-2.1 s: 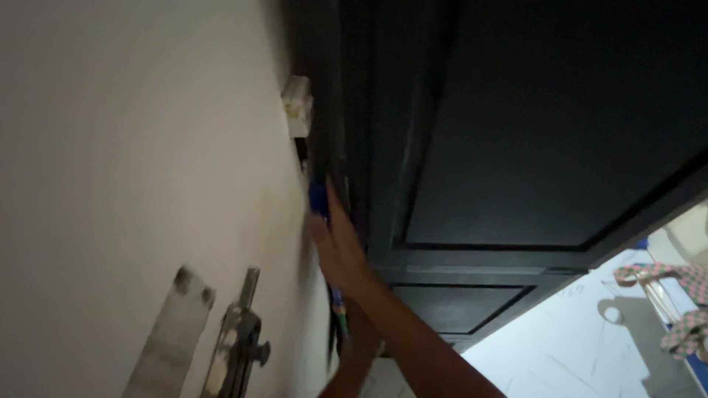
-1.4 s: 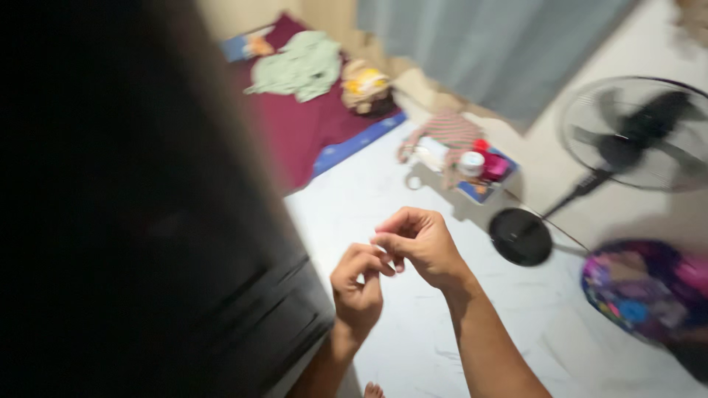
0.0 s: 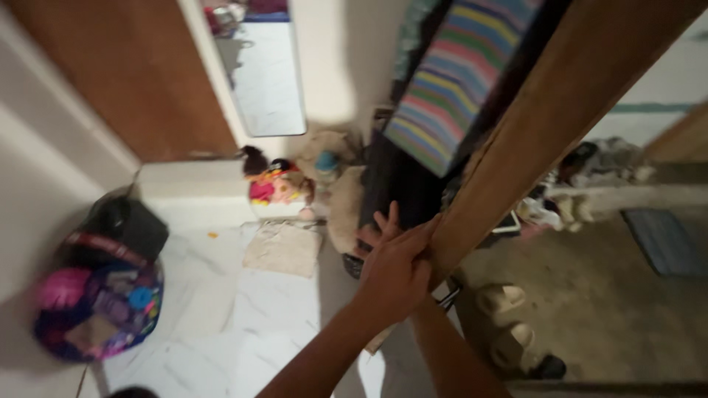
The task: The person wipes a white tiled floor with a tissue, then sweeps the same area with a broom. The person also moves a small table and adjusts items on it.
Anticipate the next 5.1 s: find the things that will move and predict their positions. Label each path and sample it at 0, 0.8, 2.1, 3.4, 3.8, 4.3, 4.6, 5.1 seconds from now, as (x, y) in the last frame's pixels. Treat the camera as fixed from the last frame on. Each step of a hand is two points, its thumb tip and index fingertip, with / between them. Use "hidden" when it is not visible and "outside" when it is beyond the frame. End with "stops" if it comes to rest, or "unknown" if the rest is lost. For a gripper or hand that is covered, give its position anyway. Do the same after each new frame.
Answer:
brown wooden door: (520, 144) outside (468, 280) (468, 280) (468, 280) hidden hidden hidden
left hand: (424, 260)/(439, 214) (677, 390)/(671, 378) (648, 334)/(645, 343) (292, 317)/(307, 311) (191, 346)/(233, 332) outside/(116, 367) outside/(61, 379) outside
right hand: (404, 232)/(381, 214) (565, 363)/(549, 354) (639, 338)/(612, 342) (404, 237)/(379, 264) (313, 248)/(281, 269) (167, 251)/(143, 292) (86, 242)/(73, 291) outside

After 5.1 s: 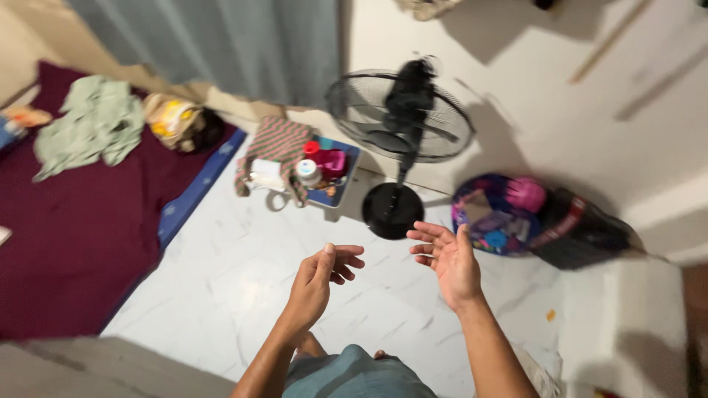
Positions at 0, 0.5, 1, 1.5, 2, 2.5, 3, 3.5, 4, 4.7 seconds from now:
pink and green checkered bag: (273, 153) (273, 153) (273, 153) (273, 153) (276, 154) (262, 157) (274, 163) (273, 163) (259, 169) (241, 226)
left hand: (328, 244)/(361, 253) (252, 226)/(269, 222) (200, 165)/(212, 164) (250, 178)/(248, 171) (253, 176)/(253, 179) (231, 173)/(237, 177) (247, 174)/(243, 183) (255, 175)/(253, 182) (238, 189)/(240, 194) (230, 254)/(232, 259)
right hand: (465, 225)/(417, 226) (342, 186)/(309, 203) (274, 148)/(255, 161) (279, 180)/(282, 180) (284, 185)/(297, 184) (272, 187)/(274, 188) (298, 187)/(301, 188) (291, 171)/(294, 176) (277, 183)/(279, 180) (270, 232)/(269, 235)

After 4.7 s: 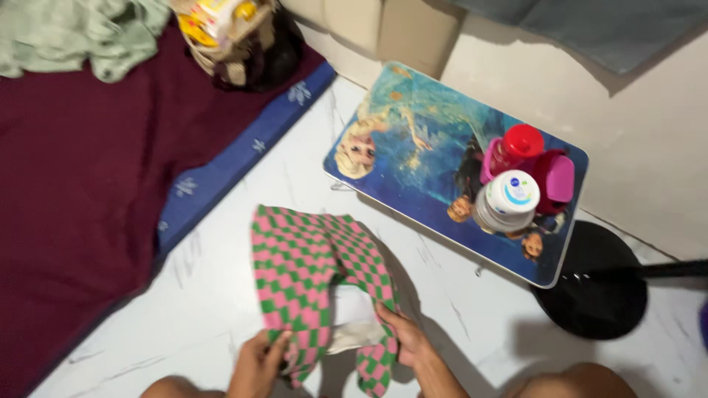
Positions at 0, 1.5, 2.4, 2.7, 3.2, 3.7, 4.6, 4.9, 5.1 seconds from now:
pink and green checkered bag: (323, 282) (461, 260) hidden hidden hidden hidden (403, 208) hidden hidden
left hand: (287, 337)/(289, 348) (391, 201)/(383, 201) (367, 166)/(362, 161) (363, 170)/(366, 168) (382, 197)/(381, 195) (380, 198)/(380, 189) (446, 244)/(459, 229) (494, 251)/(472, 194) (521, 237)/(502, 178)
right hand: (381, 307)/(370, 302) (501, 259)/(507, 254) (500, 265)/(515, 261) (505, 261)/(523, 259) (449, 238)/(464, 239) (429, 231)/(440, 222) (566, 248)/(561, 240) (557, 205)/(578, 192) (542, 200)/(558, 192)

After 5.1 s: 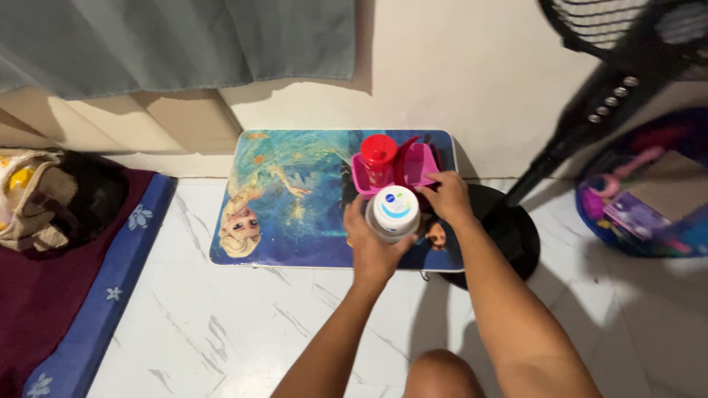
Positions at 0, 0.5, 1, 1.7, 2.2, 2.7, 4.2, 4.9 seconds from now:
white Nivea jar and clear tub stack: (394, 212) (331, 191) (319, 193) (262, 136) stops
red lidded cup: (378, 158) (317, 135) (308, 133) stops
pink plastic lunch box: (399, 169) (340, 153) (341, 148) stops
dark red headband: (403, 166) (346, 152) (385, 151) (352, 124) stops
left hand: (412, 240)/(360, 196) (347, 204)/(305, 175) (342, 207)/(283, 187) (294, 195)/(250, 175) (296, 197)/(256, 188) (274, 179)/(251, 160) unknown
right hand: (418, 190)/(427, 176) (371, 184)/(369, 167) (364, 171)/(374, 161) (360, 159)/(363, 157) (368, 169)/(376, 152) (342, 184)/(347, 173) unknown

